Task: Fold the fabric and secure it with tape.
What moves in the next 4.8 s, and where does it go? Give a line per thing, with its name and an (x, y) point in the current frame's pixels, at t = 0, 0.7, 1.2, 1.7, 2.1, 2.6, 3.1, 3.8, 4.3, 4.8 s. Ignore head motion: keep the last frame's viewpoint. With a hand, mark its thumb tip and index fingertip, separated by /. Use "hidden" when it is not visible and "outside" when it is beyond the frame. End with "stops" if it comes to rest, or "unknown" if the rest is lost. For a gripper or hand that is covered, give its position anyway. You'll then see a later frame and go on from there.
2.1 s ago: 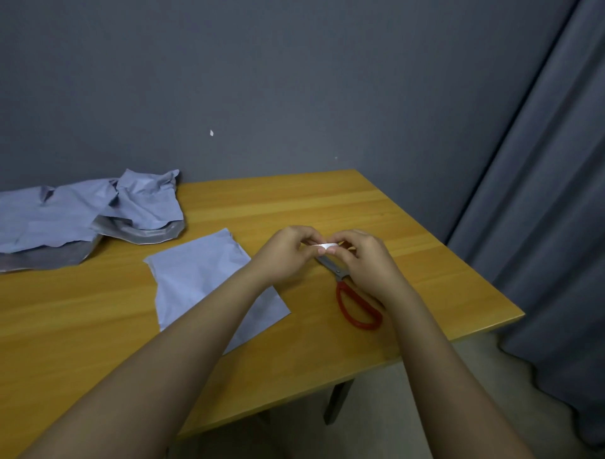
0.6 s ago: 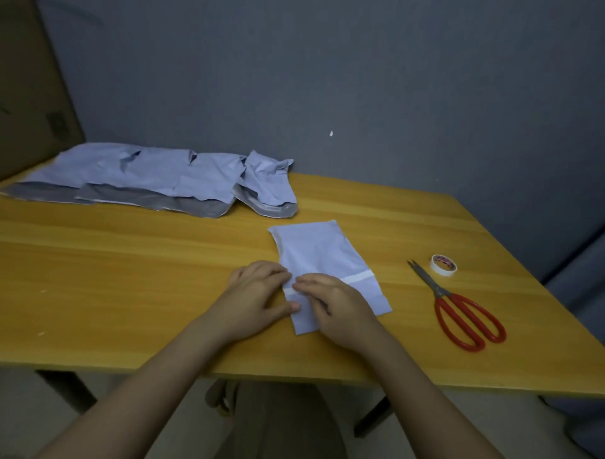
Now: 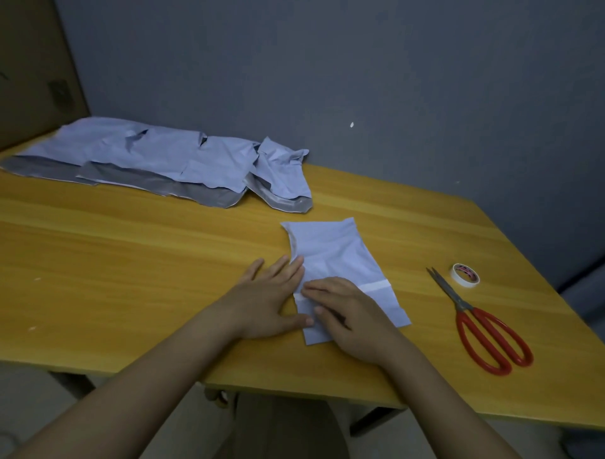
lavender plastic mailer bag: (340, 273) (340, 273) (340, 273) (340, 273) (340, 273) (340, 273) (340, 273) (340, 273) (340, 273) (333, 257)
left hand: (313, 318)/(308, 262) (316, 328)/(309, 263) (313, 326)/(310, 262) (312, 326)/(308, 262) (311, 325)/(309, 263) (314, 329)/(309, 265) (313, 327)/(309, 265) (314, 331)/(309, 265) (310, 324)/(307, 262) (303, 238)/(310, 225)
right hand: (315, 304)/(300, 290) (309, 310)/(290, 294) (313, 309)/(292, 290) (314, 307)/(298, 288) (311, 308)/(289, 296) (317, 308)/(301, 291) (341, 305)/(330, 286) (390, 297)/(385, 283) (351, 252)/(362, 216) (328, 241)/(322, 215)

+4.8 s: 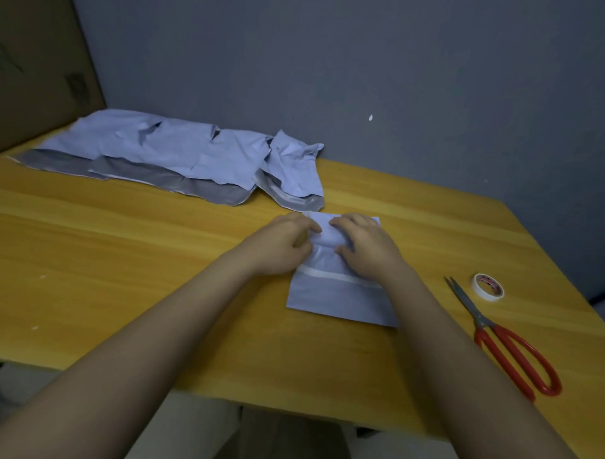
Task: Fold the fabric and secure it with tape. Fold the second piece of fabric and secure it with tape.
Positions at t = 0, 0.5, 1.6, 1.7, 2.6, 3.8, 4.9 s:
lavender plastic mailer bag: (342, 263) (395, 218) (416, 198) stops
lavender plastic mailer bag: (293, 171) (293, 171) (296, 174) (298, 177) (316, 242) (313, 241) (320, 257)
left hand: (310, 242)/(319, 228) (354, 182)/(359, 183) (273, 167)/(276, 166) (274, 172)/(278, 171) (300, 195)/(296, 181) (300, 160)/(298, 165) (313, 259)/(298, 217)
right hand: (338, 246)/(332, 217) (401, 201)/(396, 188) (316, 188)/(317, 175) (326, 194)/(320, 184) (355, 198)/(361, 193) (357, 179)/(356, 177) (314, 258)/(327, 224)

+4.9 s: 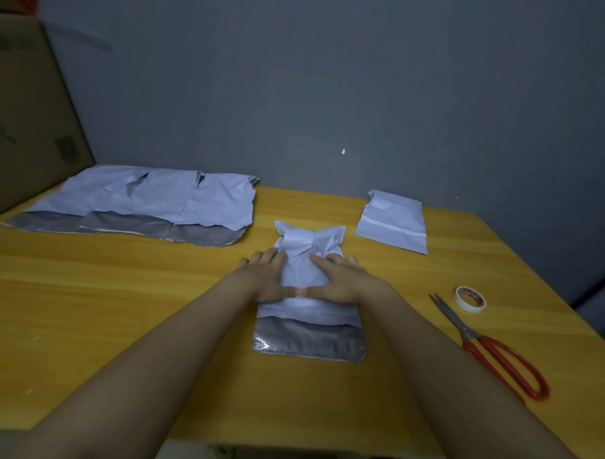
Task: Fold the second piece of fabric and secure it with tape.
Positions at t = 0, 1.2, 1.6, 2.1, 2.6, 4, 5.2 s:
left hand: (301, 288)/(284, 249) (290, 369)/(294, 325) (294, 372)/(293, 335) (296, 378)/(290, 333) (279, 320)/(286, 320) (277, 295)/(262, 279) (297, 311)/(290, 276)
right hand: (302, 287)/(312, 253) (322, 369)/(318, 345) (324, 365)/(323, 364) (328, 360)/(325, 360) (330, 343)/(340, 303) (340, 301)/(349, 270) (352, 291)/(347, 280)

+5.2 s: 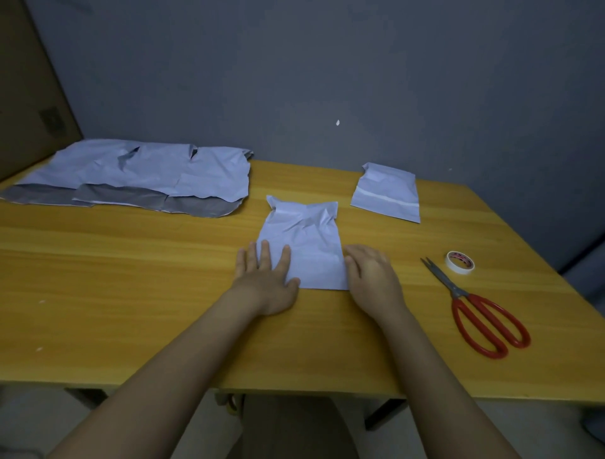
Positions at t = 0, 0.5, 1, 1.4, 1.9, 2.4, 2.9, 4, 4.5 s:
left hand: (295, 275)/(288, 243) (321, 269)/(319, 242) (321, 269)/(319, 241) (322, 269)/(319, 241) (320, 269)/(319, 241) (321, 268)/(319, 240) (321, 268)/(318, 240) (313, 269)/(313, 240) (267, 268)/(251, 231)
right hand: (348, 255)/(343, 246) (328, 261)/(335, 256) (336, 258)/(336, 253) (330, 257)/(336, 259) (340, 259)/(342, 261) (348, 256)/(355, 259) (342, 268)/(336, 249) (326, 272)/(323, 251) (327, 272)/(325, 251)

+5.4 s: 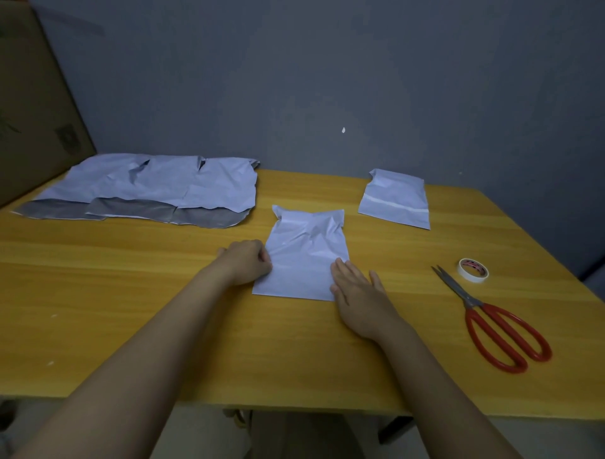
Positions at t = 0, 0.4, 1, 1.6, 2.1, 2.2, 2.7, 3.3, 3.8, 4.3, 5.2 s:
small roll of white tape: (473, 270) (473, 270) (473, 270) (473, 270) (473, 270) (473, 270) (473, 270) (473, 270) (473, 270) (473, 270) (462, 259)
left hand: (268, 260)/(266, 262) (267, 264)/(269, 259) (266, 261)/(258, 261) (268, 262)/(262, 259) (263, 269)/(262, 268) (264, 269)/(263, 267) (264, 265)/(265, 263) (295, 282)/(292, 255) (293, 286)/(275, 252) (295, 284)/(258, 250) (376, 256)/(387, 253)
right hand: (334, 283)/(330, 260) (334, 283)/(331, 260) (334, 283)/(331, 261) (333, 283)/(331, 261) (334, 283)/(331, 261) (334, 283)/(331, 261) (334, 283)/(331, 261) (333, 282)/(331, 261) (330, 274)/(336, 243) (350, 283)/(358, 260) (470, 264)/(461, 261)

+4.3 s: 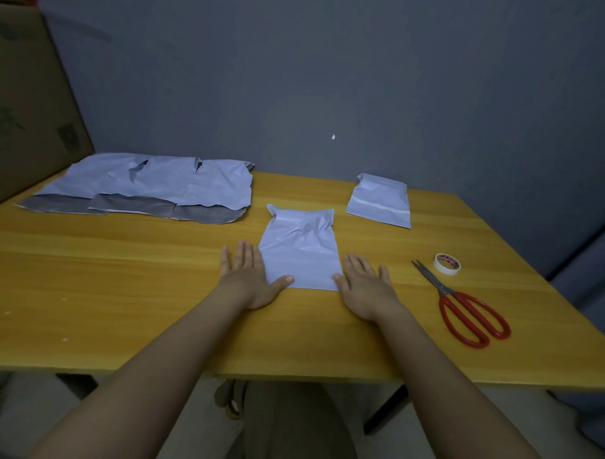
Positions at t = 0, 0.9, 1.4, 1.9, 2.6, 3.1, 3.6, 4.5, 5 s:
small roll of white tape: (447, 264) (438, 253) (359, 229) (312, 226) (297, 229) (299, 231) (301, 232) (288, 245) (285, 253)
left hand: (289, 273)/(255, 243) (361, 248)/(371, 246) (338, 212)/(344, 212) (294, 214)/(296, 216) (278, 220)/(279, 223) (279, 226)/(281, 229) (271, 223)/(273, 227) (265, 258)/(261, 239) (265, 271)/(263, 236)
right hand: (338, 273)/(345, 254) (444, 257)/(437, 255) (367, 241)/(363, 234) (314, 235)/(312, 237) (286, 228)/(288, 224) (287, 229)/(291, 227) (284, 225)/(290, 224) (277, 238)/(281, 245) (269, 246)/(278, 254)

